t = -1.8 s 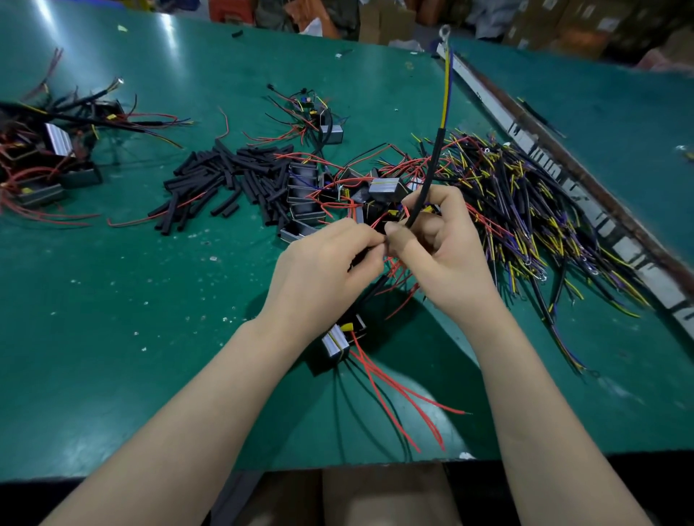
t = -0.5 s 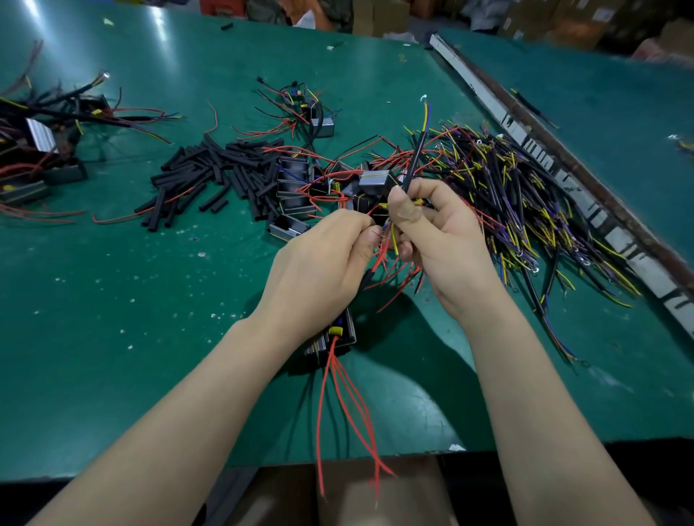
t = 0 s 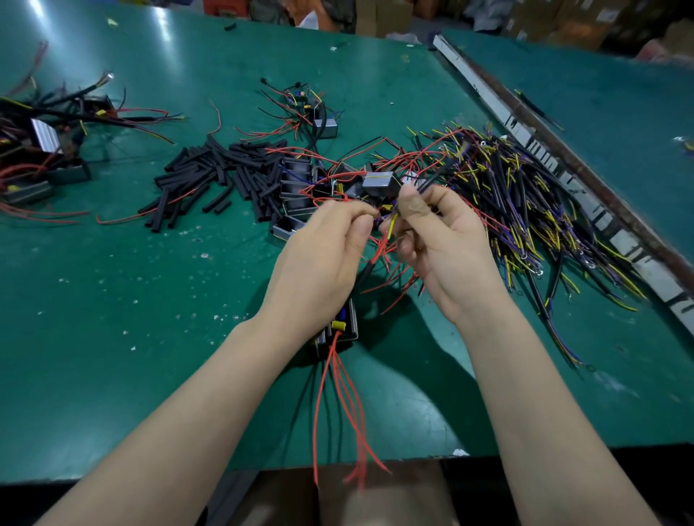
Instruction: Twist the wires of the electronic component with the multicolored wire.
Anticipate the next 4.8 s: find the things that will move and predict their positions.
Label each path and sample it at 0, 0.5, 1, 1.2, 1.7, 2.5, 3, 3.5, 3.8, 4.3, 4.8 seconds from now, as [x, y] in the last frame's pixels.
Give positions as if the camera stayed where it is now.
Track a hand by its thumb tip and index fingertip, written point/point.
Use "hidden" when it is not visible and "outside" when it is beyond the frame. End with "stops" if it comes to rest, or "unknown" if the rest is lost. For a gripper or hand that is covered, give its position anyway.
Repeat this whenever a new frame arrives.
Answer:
black-sleeved yellow and purple wire: [432, 179] [457, 169] [456, 162] [460, 154] [461, 152] [479, 161] [463, 185] [478, 156] [463, 160] [456, 164] [430, 169]
electronic component with red wires: [338, 324] [342, 318] [338, 315] [337, 316] [335, 316] [329, 314] [327, 316] [326, 318] [327, 317] [328, 325] [312, 335]
left hand: [366, 217]/[368, 217] [385, 239]/[377, 235] [384, 228]/[383, 213] [375, 230]/[379, 222] [377, 221]/[387, 214] [358, 203]/[364, 208] [357, 230]/[349, 235] [364, 210]/[371, 223] [348, 206]/[357, 217] [356, 216]/[353, 226] [365, 247]/[365, 249]
right hand: [402, 185]/[412, 200] [415, 179]/[428, 197] [406, 184]/[419, 195] [398, 187]/[415, 192] [399, 185]/[416, 188] [396, 189]/[408, 187] [381, 204]/[385, 205] [395, 196]/[408, 194] [376, 204]/[391, 200] [371, 206]/[385, 200] [378, 214]/[380, 210]

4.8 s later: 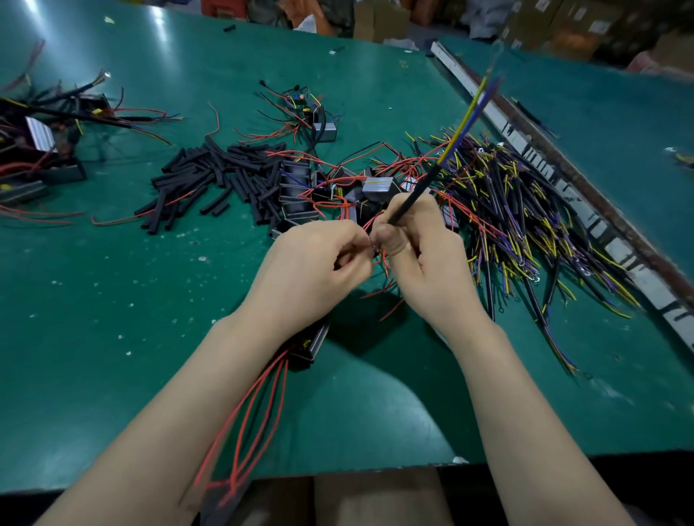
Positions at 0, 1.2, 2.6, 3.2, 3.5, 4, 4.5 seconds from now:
black-sleeved yellow and purple wire: [432, 176] [466, 151] [440, 157] [443, 158] [443, 150] [456, 141] [455, 152]
electronic component with red wires: [311, 341] [327, 322] [323, 318] [323, 315] stops
left hand: [366, 251]/[365, 254] [355, 213]/[376, 222] [369, 237]/[372, 239] [357, 223]/[363, 229] [358, 222]/[363, 222] [364, 224]/[366, 219] [365, 229]/[368, 221]
right hand: [379, 219]/[381, 215] [400, 196]/[413, 199] [378, 217]/[393, 203] [393, 200]/[400, 185] [392, 211]/[399, 192] [391, 205]/[403, 184] [380, 215]/[398, 192]

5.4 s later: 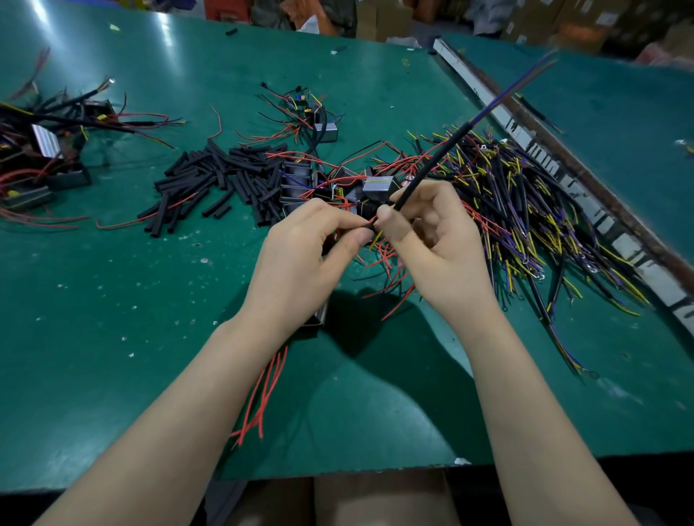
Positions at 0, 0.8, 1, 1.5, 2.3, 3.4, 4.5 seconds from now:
black-sleeved yellow and purple wire: [447, 149] [444, 166] [464, 170] [476, 170] [467, 165] [456, 169] [379, 105]
electronic component with red wires: [316, 318] [304, 327] [308, 309] [319, 316] [308, 318] [293, 321] [304, 304]
left hand: [363, 228]/[365, 222] [363, 214]/[367, 213] [332, 203]/[348, 220] [380, 236]/[380, 250] [369, 239]/[366, 233] [364, 211]/[353, 229] [354, 206]/[359, 218]
right hand: [382, 207]/[395, 198] [383, 207]/[387, 206] [408, 196]/[409, 184] [415, 188]/[417, 189] [400, 206]/[405, 201] [391, 204]/[387, 203] [431, 186]/[404, 185]

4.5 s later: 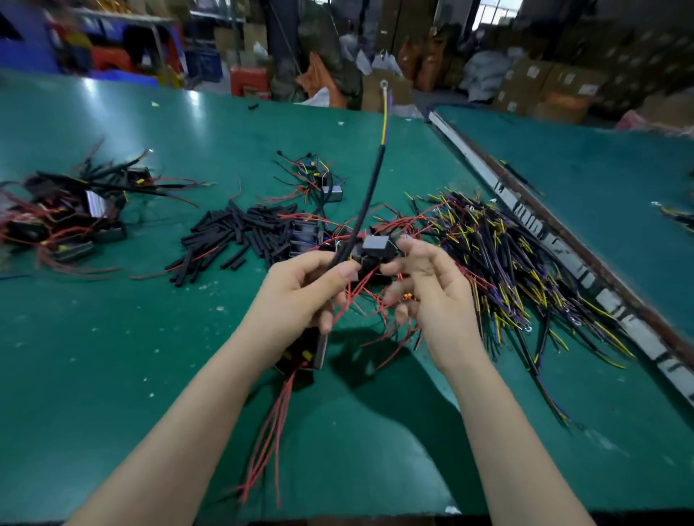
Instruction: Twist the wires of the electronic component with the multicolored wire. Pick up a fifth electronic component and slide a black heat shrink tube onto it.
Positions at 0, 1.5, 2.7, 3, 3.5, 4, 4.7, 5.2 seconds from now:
black-sleeved yellow and purple wire: [372, 184] [152, 195] stops
electronic component with red wires: [306, 349] [108, 254] stops
electronic component with red wires: hidden hidden [357, 249] [315, 255] [267, 261] [281, 250] [342, 291] [357, 227]
left hand: [351, 264]/[355, 274] [314, 220]/[325, 203] [339, 229]/[361, 240] [302, 227]/[316, 221] [278, 221]/[303, 214] [277, 212]/[297, 211] [323, 238]/[301, 260] [376, 263]/[384, 263]
right hand: [416, 249]/[394, 246] [336, 307]/[325, 293] [371, 260]/[360, 230] [381, 259]/[360, 242] [355, 265]/[344, 249] [460, 213]/[457, 203] [447, 204]/[442, 184] [380, 243]/[372, 224]

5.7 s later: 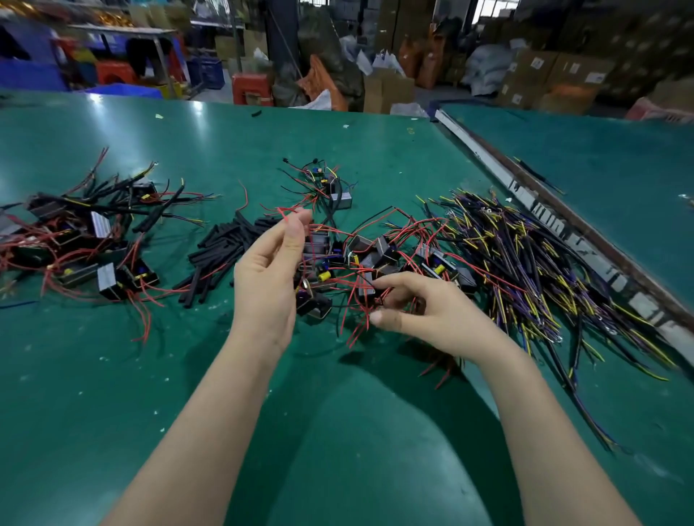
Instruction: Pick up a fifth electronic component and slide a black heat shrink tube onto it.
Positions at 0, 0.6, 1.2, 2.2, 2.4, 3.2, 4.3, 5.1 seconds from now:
electronic component with red wires: [313, 303] [321, 303] [317, 332] [199, 358] [200, 357] [187, 370] [174, 374] [217, 353]
black heat shrink tube: hidden hidden hidden hidden hidden [272, 224] [259, 257] [250, 282]
left hand: [301, 225]/[313, 215] [295, 230]/[295, 220] [320, 246]/[313, 236] [240, 271]/[238, 268] [242, 267]/[244, 265] [254, 276]/[262, 281] [231, 284]/[214, 276] [255, 298]/[252, 307]
right hand: [372, 313]/[369, 286] [390, 254]/[379, 238] [398, 246]/[381, 250] [276, 226]/[275, 222] [277, 234]/[278, 232] [258, 239]/[265, 217] [252, 257]/[274, 238] [252, 269]/[283, 234]

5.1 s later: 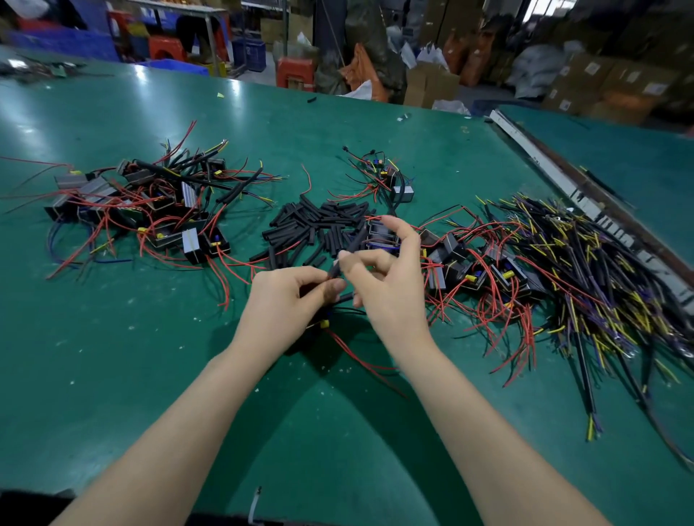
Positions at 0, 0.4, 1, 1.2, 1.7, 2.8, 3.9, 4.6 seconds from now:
electronic component with red wires: [311, 329] [322, 326] [323, 347] [314, 348] [302, 346] [408, 363] stops
black heat shrink tube: [337, 266] [334, 261] [344, 296] [322, 306] hidden [415, 339] hidden hidden
left hand: [342, 281]/[337, 289] [347, 289]/[327, 267] [361, 291]/[351, 285] [339, 267]/[340, 288] [321, 261]/[321, 282] [516, 358]/[512, 343] [486, 313]/[499, 292] [478, 310]/[484, 286]
right hand: [344, 253]/[377, 223] [331, 263]/[354, 232] [362, 228]/[341, 245] [362, 235]/[347, 239] [342, 292]/[331, 276] [518, 287]/[534, 275] [576, 274]/[598, 282] [529, 282]/[542, 288]

